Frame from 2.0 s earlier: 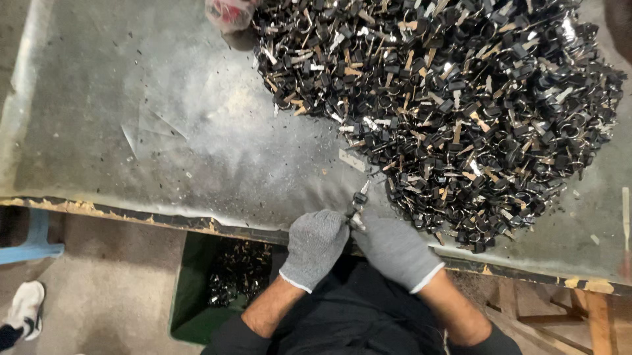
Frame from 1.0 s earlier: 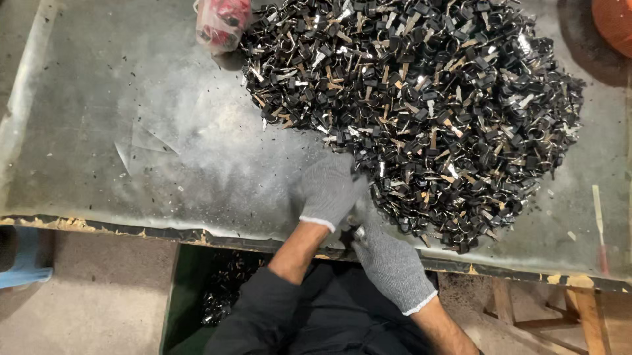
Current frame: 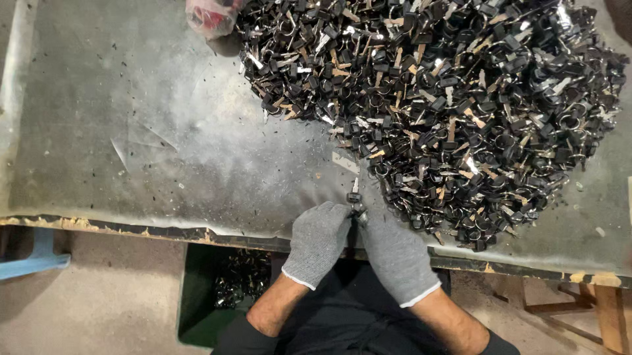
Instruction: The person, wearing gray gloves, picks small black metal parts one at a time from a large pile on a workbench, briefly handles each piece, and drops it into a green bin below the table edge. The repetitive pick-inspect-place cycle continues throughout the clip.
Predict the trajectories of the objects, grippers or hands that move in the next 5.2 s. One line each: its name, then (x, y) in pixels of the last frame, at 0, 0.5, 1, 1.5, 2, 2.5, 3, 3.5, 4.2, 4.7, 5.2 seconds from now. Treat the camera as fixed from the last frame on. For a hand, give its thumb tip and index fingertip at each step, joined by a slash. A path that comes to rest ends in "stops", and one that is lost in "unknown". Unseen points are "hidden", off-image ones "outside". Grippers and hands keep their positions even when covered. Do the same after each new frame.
small metal scraper blade: (361, 217) (363, 211) (363, 202) (357, 220) (357, 240) (357, 220) (357, 215) (354, 214) (359, 220) (363, 225) (362, 215)
black-headed keys on a ring: (354, 199) (352, 197) (353, 196) (363, 209) (362, 208) (349, 202) (350, 199) (351, 203) (350, 203) (349, 204) (359, 206)
left hand: (348, 221)/(349, 211) (349, 220)/(348, 208) (341, 219)/(341, 199) (348, 228)/(345, 223) (356, 224)/(373, 209) (343, 222)/(339, 214) (345, 221)/(341, 215) (341, 219)/(340, 211) (342, 223)/(343, 214) (346, 220)/(340, 203) (345, 223)/(346, 214)
right hand: (367, 227)/(374, 195) (360, 226)/(368, 204) (358, 218)/(366, 193) (363, 227)/(371, 226) (359, 256)/(367, 236) (352, 231)/(358, 221) (360, 230)/(372, 183) (372, 224)/(372, 216) (370, 225)/(372, 224) (363, 235)/(370, 191) (359, 232)/(370, 208)

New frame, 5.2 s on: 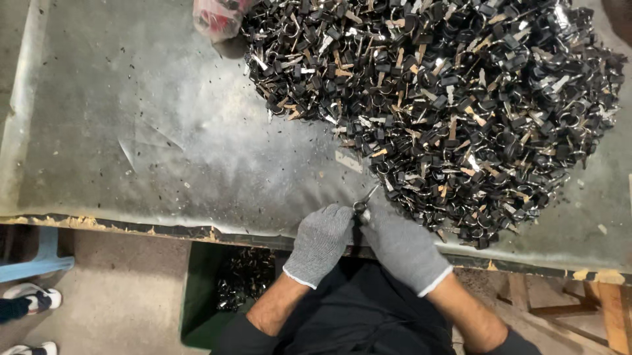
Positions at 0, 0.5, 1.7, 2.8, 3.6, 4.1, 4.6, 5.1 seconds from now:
small metal scraper blade: (364, 215) hidden (370, 209) (360, 218) (366, 233) (363, 214) (355, 217) (362, 222)
black-headed keys on a ring: hidden hidden hidden hidden (360, 196) (353, 204) stops
left hand: (348, 222)/(348, 214) (346, 215)/(345, 209) (345, 218)/(342, 201) (346, 224)/(344, 221) (377, 199)/(376, 184) (347, 214)/(343, 197) (343, 220)/(345, 212) (341, 226)/(337, 220)
right hand: (362, 232)/(372, 208) (369, 218)/(377, 213) (372, 222)/(382, 214) (363, 220)/(375, 188) (377, 253)/(383, 232) (361, 227)/(370, 216) (365, 223)/(374, 219) (367, 233)/(372, 215)

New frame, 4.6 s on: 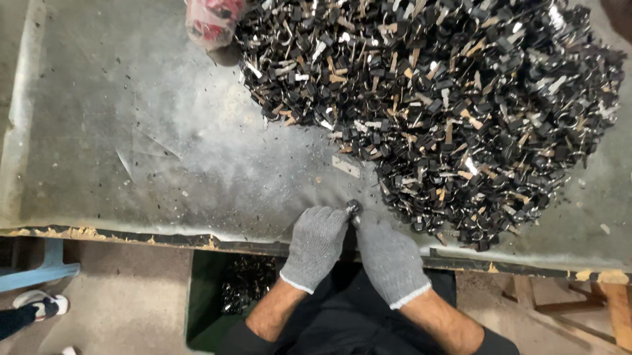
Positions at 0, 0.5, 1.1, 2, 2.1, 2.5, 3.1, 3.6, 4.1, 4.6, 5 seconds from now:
small metal scraper blade: (355, 220) (363, 224) (349, 240) (359, 211) (357, 213) (358, 211) (355, 222) (363, 218) (355, 223) (363, 216) (374, 219)
left hand: (343, 223)/(345, 215) (342, 229)/(338, 223) (351, 216)/(350, 204) (343, 220)/(345, 213) (345, 219)/(347, 209) (344, 221)/(347, 213) (341, 225)/(348, 209) (344, 223)/(343, 214) (340, 229)/(349, 213) (346, 226)/(346, 215) (304, 304)/(308, 269)
right hand: (366, 225)/(375, 221) (368, 235)/(373, 217) (353, 256)/(359, 237) (369, 226)/(374, 215) (368, 219)/(374, 187) (363, 224)/(370, 215) (363, 229)/(369, 225) (365, 234)/(371, 222) (363, 232)/(374, 232) (364, 231)/(376, 199) (368, 232)/(378, 201)

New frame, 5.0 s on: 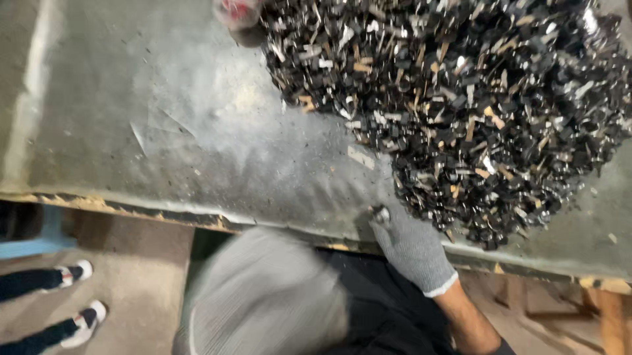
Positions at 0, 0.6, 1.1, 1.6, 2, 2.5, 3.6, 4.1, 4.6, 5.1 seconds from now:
small metal scraper blade: (380, 214) (396, 217) (399, 221) (399, 224) (392, 224) (388, 222) (382, 243) (373, 229) (371, 219) (367, 222)
black-headed keys on a ring: hidden hidden hidden hidden hidden hidden (371, 236) (367, 209) stops
left hand: (309, 290)/(315, 257) (277, 305)/(280, 268) (270, 282)/(273, 246) (267, 279)/(271, 241) (280, 262)/(285, 226) (284, 260)/(290, 222) (357, 247)/(366, 231) (355, 224)/(346, 204) (350, 225)/(354, 213) (347, 229)/(356, 211)
right hand: (373, 227)/(386, 197) (384, 226)/(398, 211) (385, 228)/(400, 211) (385, 229)/(398, 214) (378, 230)/(389, 211) (377, 227)/(384, 203) (370, 256)/(369, 230) (372, 242)/(385, 213) (369, 233)/(379, 220) (376, 229)/(386, 223)

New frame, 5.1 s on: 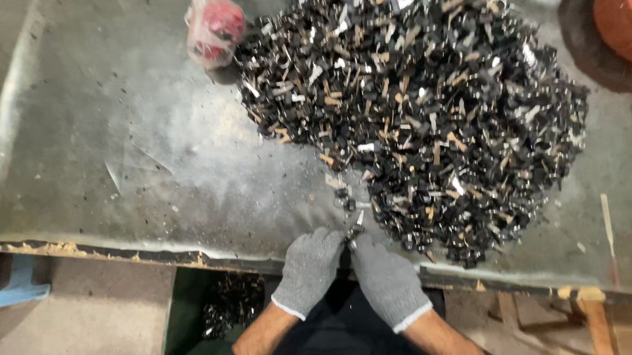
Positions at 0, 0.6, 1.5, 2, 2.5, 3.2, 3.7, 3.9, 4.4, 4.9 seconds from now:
small metal scraper blade: (353, 245) (358, 233) (342, 269) (355, 253) (353, 256) (348, 239) stops
black-headed keys on a ring: (354, 232) (348, 230) (349, 250) (333, 231) (347, 229) (348, 225) (342, 227) (343, 224) (349, 226) (349, 221)
left hand: (333, 253)/(340, 234) (335, 249)/(336, 228) (353, 255)/(360, 229) (340, 243)/(332, 227) (340, 247)/(333, 232) (335, 244)/(335, 231) (335, 248)/(337, 237) (335, 244)/(335, 236) (336, 243)/(336, 232) (332, 246)/(343, 232)
right hand: (362, 252)/(371, 244) (351, 248)/(359, 224) (343, 287)/(353, 273) (357, 263)/(361, 239) (353, 271)/(360, 258) (362, 247)/(363, 241) (348, 252)/(353, 210) (356, 249)/(365, 218) (349, 246)/(360, 233) (354, 252)/(355, 239)

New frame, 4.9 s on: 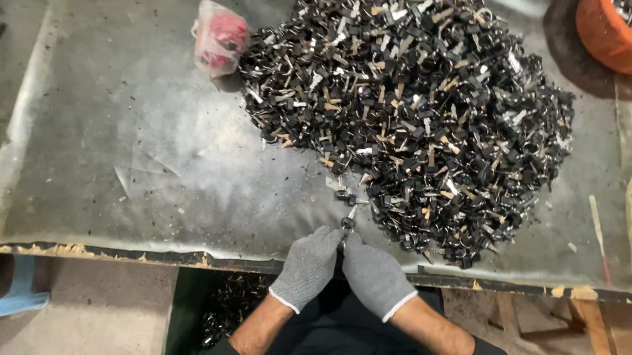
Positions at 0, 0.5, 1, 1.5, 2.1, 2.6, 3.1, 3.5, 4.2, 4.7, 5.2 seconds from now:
small metal scraper blade: (350, 242) (352, 246) (349, 243) (346, 241) (355, 250) (345, 238) (352, 237) (357, 236) (348, 237) (351, 233) (354, 227)
black-headed keys on a ring: (347, 197) (347, 197) (347, 197) (347, 197) (355, 220) (347, 221) stops
left hand: (332, 248)/(342, 234) (334, 249)/(330, 242) (328, 255)/(339, 239) (332, 249)/(331, 238) (350, 227)/(351, 205) (334, 242)/(338, 230) (332, 241)/(337, 234) (331, 241)/(333, 231) (332, 243)/(334, 234) (335, 244)/(335, 231) (333, 246)/(331, 229)
right hand: (353, 254)/(354, 242) (352, 258)/(358, 241) (345, 265)/(354, 257) (348, 255)/(357, 245) (358, 264)/(364, 227) (356, 246)/(363, 216) (365, 245)/(370, 240) (359, 253)/(364, 207) (352, 247)/(361, 227) (348, 245)/(354, 230) (355, 244)/(364, 227)

